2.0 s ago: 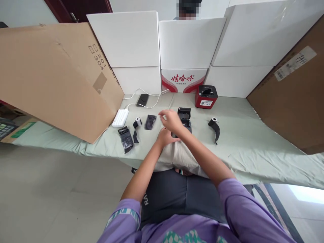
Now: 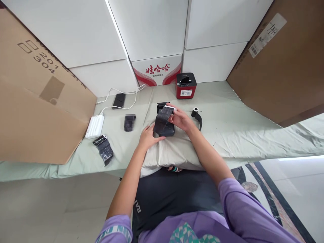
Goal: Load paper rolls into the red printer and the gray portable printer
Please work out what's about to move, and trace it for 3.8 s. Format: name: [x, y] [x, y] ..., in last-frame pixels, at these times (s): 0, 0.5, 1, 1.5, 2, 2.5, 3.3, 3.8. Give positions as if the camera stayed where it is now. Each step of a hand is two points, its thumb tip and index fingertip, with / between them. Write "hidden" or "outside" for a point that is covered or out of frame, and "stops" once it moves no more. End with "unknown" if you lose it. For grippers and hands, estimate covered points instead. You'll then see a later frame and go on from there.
white paper roll with long black tail: [166, 115] [169, 115] [165, 117] [164, 123] [165, 125] hidden hidden hidden
left hand: [164, 137]/[159, 123] [164, 137]/[159, 120] [164, 137]/[160, 121] [159, 136]/[158, 120] [159, 136]/[159, 120] [161, 136]/[158, 119] [160, 136]/[160, 121] [166, 135]/[167, 120]
right hand: [173, 111]/[167, 104] [170, 113]/[168, 106] [168, 114]/[168, 105] [167, 118]/[162, 115] [168, 110]/[168, 105] [168, 119]/[165, 112] [169, 119]/[169, 112] [175, 115]/[174, 108]

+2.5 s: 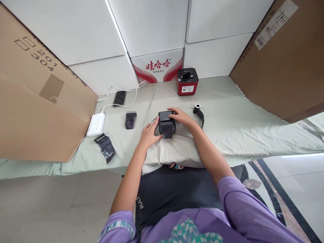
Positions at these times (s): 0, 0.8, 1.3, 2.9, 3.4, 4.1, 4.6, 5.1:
gray portable printer: [167, 122] [167, 123] [172, 121] [214, 107] stops
red printer: [187, 82] [187, 82] [187, 82] [188, 81] [170, 112] [168, 120] [172, 116] [172, 116]
left hand: [162, 134]/[159, 117] [161, 134]/[161, 119] [167, 133]/[168, 118] [179, 80]/[182, 83] [161, 118]/[163, 118] [158, 121]/[155, 118] [163, 113]/[167, 112] [159, 113]/[159, 106]
right hand: [169, 116]/[166, 109] [170, 116]/[170, 110] [177, 112]/[175, 105] [188, 81]/[189, 80] [178, 116]/[180, 107] [181, 99]/[178, 101] [180, 95]/[177, 98] [180, 95]/[176, 98]

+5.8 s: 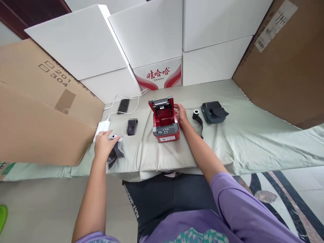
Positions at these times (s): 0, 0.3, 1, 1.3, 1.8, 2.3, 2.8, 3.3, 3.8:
black paper roll: [197, 117] [197, 117] [169, 127] [152, 124] [158, 125] [168, 127] [166, 123] [165, 125] hidden
left hand: [118, 135]/[114, 131] [171, 119]/[174, 114] [175, 120]/[174, 116] [155, 116]/[154, 119] [161, 118]/[159, 113] [166, 121]/[167, 117] [165, 122]/[166, 122] [153, 119]/[159, 120] [157, 121]/[154, 112]
right hand: [177, 102]/[174, 105] [176, 102]/[173, 106] [176, 104]/[173, 106] [177, 103]/[174, 106] [177, 103]/[174, 105] [177, 103]/[174, 106] [176, 103]/[173, 105] [175, 102]/[172, 106] [171, 117]/[167, 103]

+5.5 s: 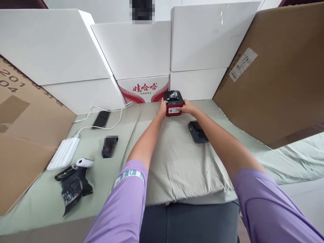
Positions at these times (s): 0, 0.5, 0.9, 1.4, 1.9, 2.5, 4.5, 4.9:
gray portable printer: [198, 132] [198, 132] [195, 133] [151, 151] [152, 152] [152, 152] [153, 147] [153, 147]
white paper roll with short dark tail: [85, 167] [85, 167] [85, 167] [85, 167] [85, 167] [85, 167] [85, 167] [78, 170]
left hand: [169, 99]/[167, 96] [175, 120]/[169, 111] [190, 141]/[187, 122] [145, 160]/[145, 140] [145, 164]/[147, 147] [146, 163]/[145, 146] unknown
right hand: [177, 110]/[177, 104] [199, 113]/[197, 113] [203, 123]/[196, 121] [161, 140]/[158, 134] [161, 141]/[160, 135] [160, 147]/[157, 134] [93, 162]/[93, 155] [81, 168]/[84, 163]

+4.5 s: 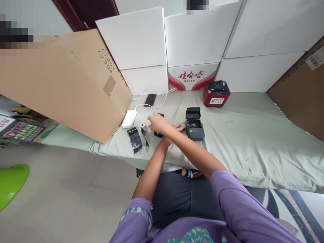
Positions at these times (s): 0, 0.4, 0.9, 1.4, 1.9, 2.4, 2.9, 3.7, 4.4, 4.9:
gray portable printer: [194, 126] [194, 126] [194, 126] [194, 126] [194, 126] [194, 126] [194, 129] [193, 129] [242, 126] [243, 128]
white paper roll with short dark tail: [144, 130] [140, 130] [137, 132] [199, 114] [195, 125] [194, 126] hidden hidden hidden hidden
right hand: [150, 126]/[149, 122] [143, 128]/[143, 127] [141, 130]/[141, 127] [199, 117]/[197, 113] [197, 124]/[192, 120] [199, 117]/[199, 116] [198, 125]/[195, 117] [187, 139]/[200, 125] [235, 130]/[249, 121] [225, 88]/[226, 87]

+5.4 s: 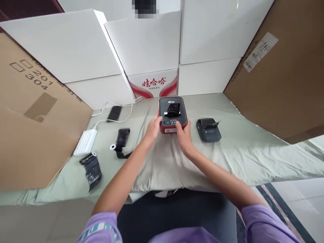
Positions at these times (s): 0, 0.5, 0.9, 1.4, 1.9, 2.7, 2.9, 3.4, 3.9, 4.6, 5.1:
red printer: [173, 115] [162, 140] stops
black paper roll: hidden hidden hidden [161, 133] [161, 133] [151, 141] [96, 139] [102, 147] [102, 148] stops
white paper roll with long black tail: [117, 150] [117, 150] [117, 150] [117, 150] [117, 150] [117, 150] [117, 150] [117, 150] [114, 150] [161, 138] [161, 141]
right hand: [177, 121]/[180, 117] [171, 145]/[174, 136] [170, 139]/[171, 128] [181, 121]/[173, 121] [176, 118]/[173, 120] [175, 119]/[172, 120] [175, 119]/[172, 120] [174, 119]/[173, 120] [174, 119]/[173, 120] [174, 119]/[173, 120] [175, 118]/[170, 114]

